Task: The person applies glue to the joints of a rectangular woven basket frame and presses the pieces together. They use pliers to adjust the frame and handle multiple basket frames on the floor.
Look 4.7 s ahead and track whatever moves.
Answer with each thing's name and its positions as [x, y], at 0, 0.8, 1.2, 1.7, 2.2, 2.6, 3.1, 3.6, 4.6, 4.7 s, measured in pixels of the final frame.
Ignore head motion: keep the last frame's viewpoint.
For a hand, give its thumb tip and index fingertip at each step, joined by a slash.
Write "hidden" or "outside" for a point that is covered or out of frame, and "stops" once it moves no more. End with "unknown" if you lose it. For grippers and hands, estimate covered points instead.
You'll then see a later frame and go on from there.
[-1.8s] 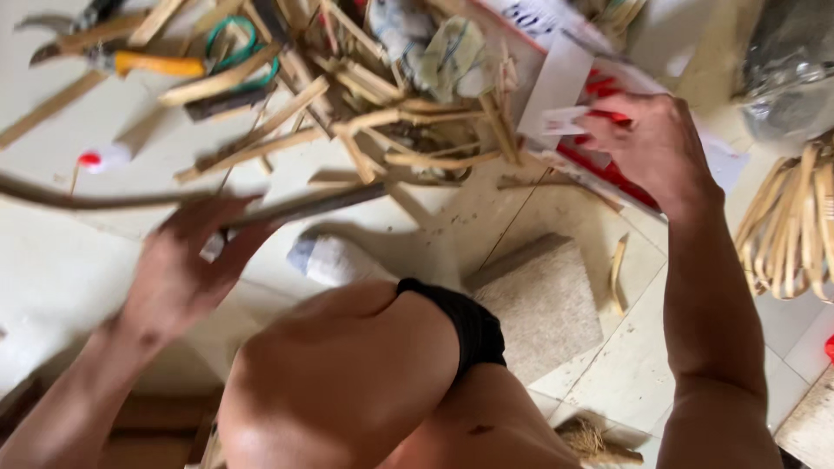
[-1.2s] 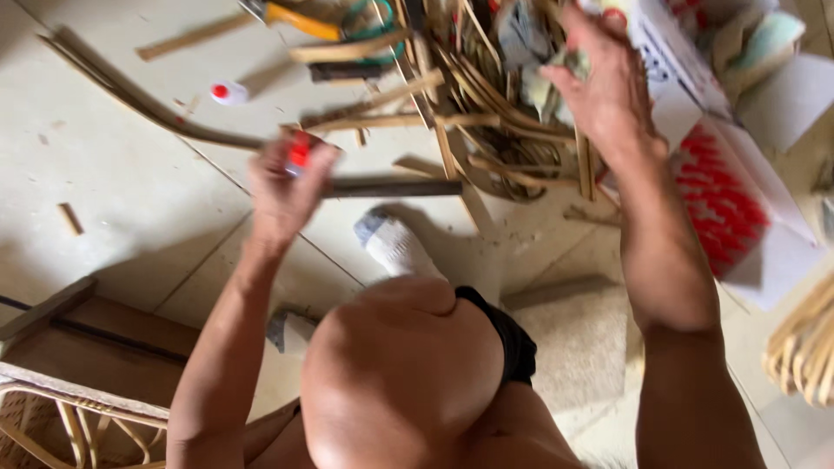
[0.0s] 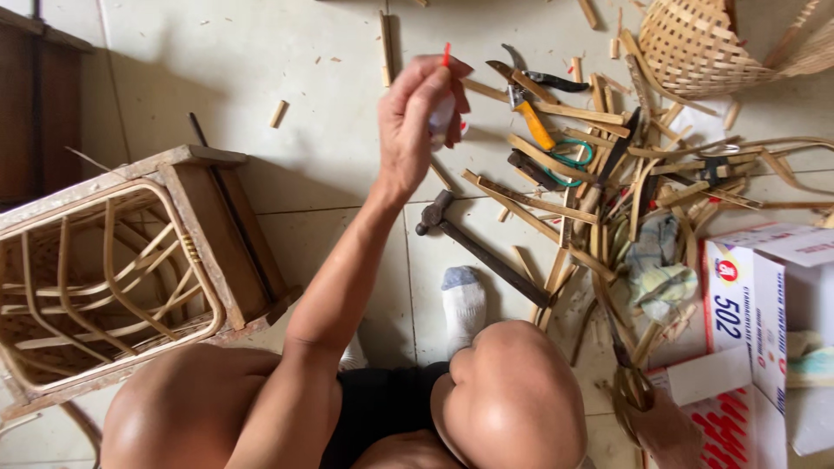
small glue bottle with red cap: [442, 109] [458, 111] [459, 118] [376, 84] hidden hidden hidden [344, 145] [571, 173] [580, 171]
large shears with brass-colored handles: [628, 371] [540, 143] [543, 123] [619, 275] [625, 328] stops
open white 502 cardboard box: [769, 313] [769, 313] [769, 313] [769, 313] [769, 313] [754, 260] [744, 256] [724, 289] [809, 280] [809, 280]
beige and light blue rag: [811, 362] [811, 362] [811, 362] [811, 362] [811, 362] [801, 311] outside outside stops
left hand: [440, 78]/[466, 76] [466, 111]/[480, 89] [465, 116]/[475, 100] [398, 81]/[394, 69] [329, 125]/[334, 139] [353, 144]/[356, 162] [360, 147]/[360, 172] [358, 129]/[354, 161] [603, 174]/[559, 169] [609, 175]/[566, 168]
right hand: [615, 395]/[642, 398] [537, 192]/[587, 125] [533, 174]/[583, 121] [609, 284]/[644, 265] [680, 334]/[674, 330] [731, 257]/[734, 257] [726, 265]/[725, 259] [674, 284]/[682, 284] outside outside

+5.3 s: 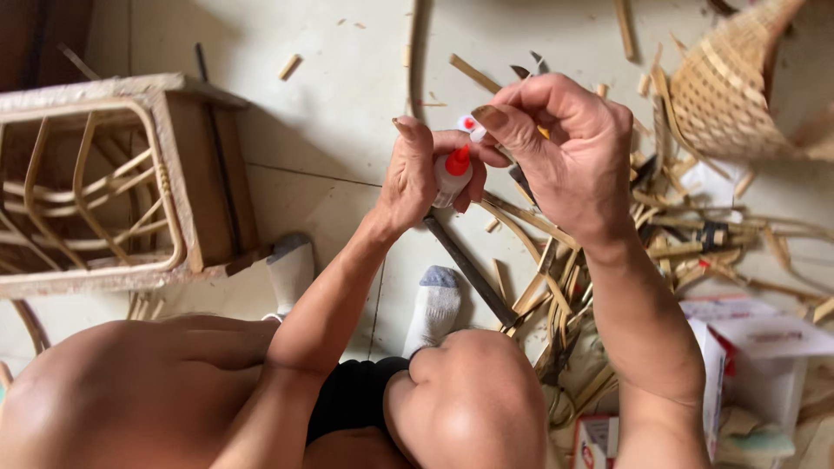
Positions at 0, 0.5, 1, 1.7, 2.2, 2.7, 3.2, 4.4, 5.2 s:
small glue bottle with red cap: [452, 176] [309, 167] [327, 136] [373, 149] [370, 158] [330, 155] [315, 155] [243, 123] [242, 126]
green-handled scissors: [571, 188] [571, 188] [571, 188] [571, 188] [585, 174] [627, 199] [648, 198] [250, 134] [214, 123]
pruning shears with yellow and black handles: [532, 78] [532, 78] [532, 78] [532, 78] [532, 78] [532, 78] [538, 69] [414, 87] [414, 87]
left hand: [403, 117]/[495, 166] [225, 133]/[352, 149] [264, 115]/[336, 129] [345, 105]/[382, 111] [358, 119]/[372, 88] [301, 110]/[312, 78] [277, 97]/[276, 58] [208, 83]/[185, 42] [211, 95]/[182, 58]
right hand: [496, 119]/[495, 114] [275, 118]/[295, 110] [297, 98]/[294, 86] [590, 177]/[587, 190] [588, 180]/[602, 158] [640, 203]/[651, 195] [658, 193]/[671, 201] [258, 136]/[304, 92] [227, 133]/[262, 100]

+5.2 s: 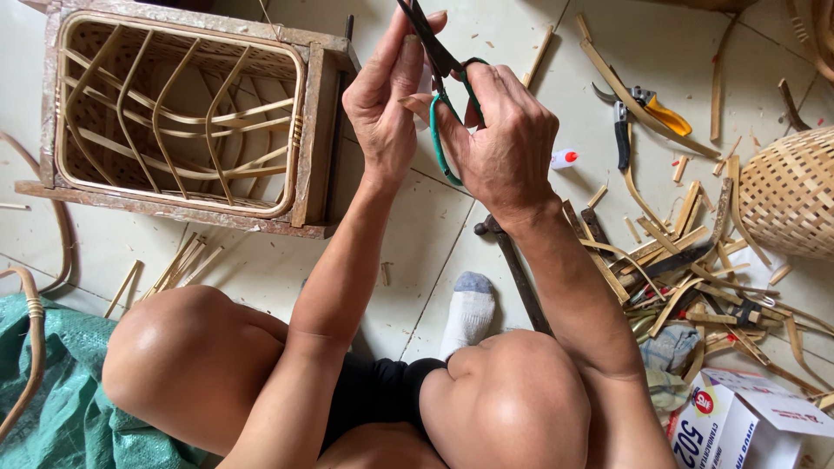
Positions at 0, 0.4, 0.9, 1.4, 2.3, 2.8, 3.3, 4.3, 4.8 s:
small glue bottle with red cap: [424, 94] [409, 96] [411, 96] [461, 77] hidden hidden hidden hidden hidden
green-handled scissors: [447, 85] [494, 107] [596, 294] hidden hidden [638, 267] stops
wooden mold with woven basket frame: [189, 117] [189, 117] [189, 117] [189, 117] [189, 117] [189, 117] [189, 117] [115, 126] [149, 93]
left hand: [412, 56]/[406, 15] [390, 43]/outside [400, 41]/[426, 17] [459, 5]/outside [384, 43]/[367, 28] [434, 145]/[403, 116] [438, 151]/[395, 113] [196, 213]/[188, 216] [121, 185]/[82, 182]
right hand: [423, 96]/[462, 79] [479, 113]/[491, 104] [595, 275]/[616, 272] [451, 111]/[453, 88] outside unknown

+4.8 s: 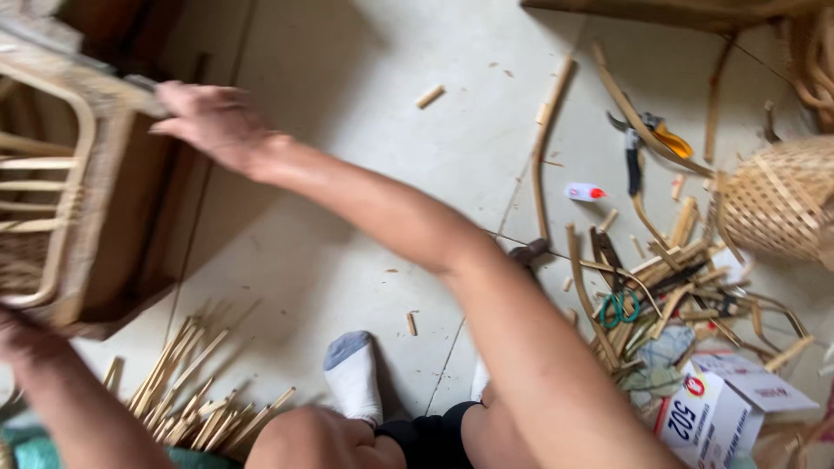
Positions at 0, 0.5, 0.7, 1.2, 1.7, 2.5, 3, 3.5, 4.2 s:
wooden mold with woven basket frame: [52, 182] outside stops
wooden mold with woven basket frame: [665, 10] [665, 10] [665, 10] outside outside [478, 121] [476, 130] stops
long curved rattan strip: [540, 150] [545, 154] [573, 168] [570, 159] [566, 148] stops
left hand: [15, 289]/outside [245, 181]/[204, 137] [409, 156]/[411, 113] [325, 158]/[305, 122] [371, 198]/[347, 141] [397, 253]/[379, 218] [398, 254]/[381, 212] stops
right hand: [153, 134]/[178, 108] [517, 102]/[542, 86] [576, 123]/[583, 116] outside [457, 158]/[469, 137] [489, 253]/[510, 206] [485, 254]/[504, 212] stops

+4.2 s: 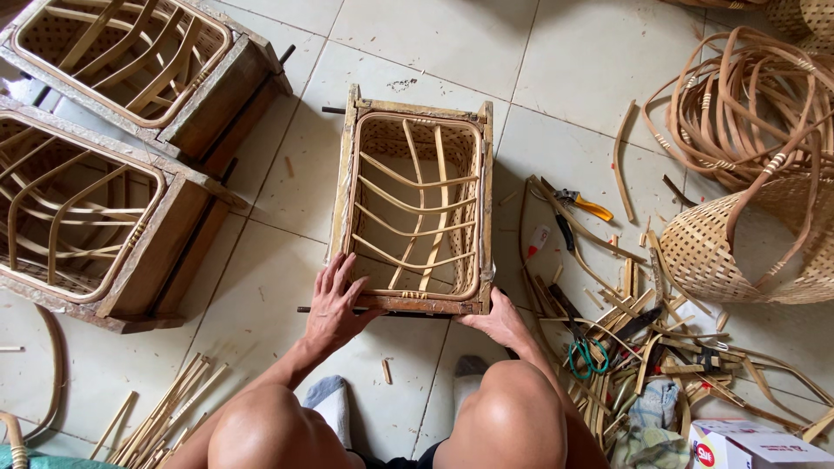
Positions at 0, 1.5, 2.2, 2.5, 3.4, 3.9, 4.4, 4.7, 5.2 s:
hammer: [501, 328] [501, 328] [501, 328] [501, 328] [501, 328] [501, 328] [501, 328] [501, 301] [512, 291]
wooden mold with woven basket frame: [414, 208] [409, 198] [410, 200] [412, 200] [412, 199] [415, 220] [403, 238] [403, 232] [401, 239]
left hand: [379, 311]/[366, 276] [380, 311]/[367, 283] [380, 307]/[367, 271] [380, 306]/[368, 270] [380, 304]/[368, 268] [342, 274]/[342, 265] [357, 275]/[351, 243] [363, 302]/[374, 280] [369, 302]/[377, 282]
right hand: [459, 318]/[473, 287] [463, 312]/[474, 278] [465, 309]/[476, 272] [465, 310]/[476, 274] [465, 309]/[476, 274] [481, 328]/[512, 289] [516, 347]/[527, 339] [498, 327]/[512, 313] [533, 331]/[525, 324]

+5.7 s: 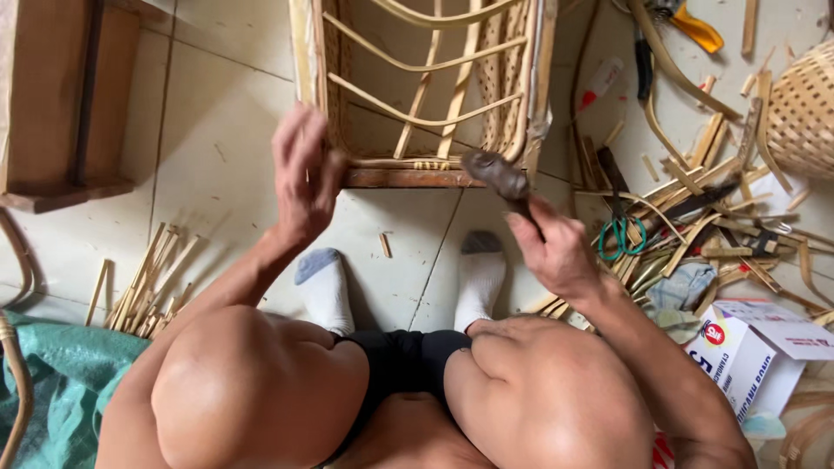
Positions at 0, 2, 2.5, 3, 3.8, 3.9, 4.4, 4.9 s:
hammer: [515, 198] hidden hidden hidden [577, 206] [587, 228] [567, 232] [585, 250]
wooden mold with woven basket frame: [424, 72] [432, 43] [435, 51] [431, 47] [450, 62] [433, 65] [428, 54] [420, 29]
left hand: [340, 148]/[322, 106] [330, 114]/[326, 93] [328, 116]/[325, 94] [326, 108]/[321, 81] [403, 170]/[403, 131] [402, 170]/[398, 134] [394, 165]/[394, 139] [390, 171]/[391, 141]

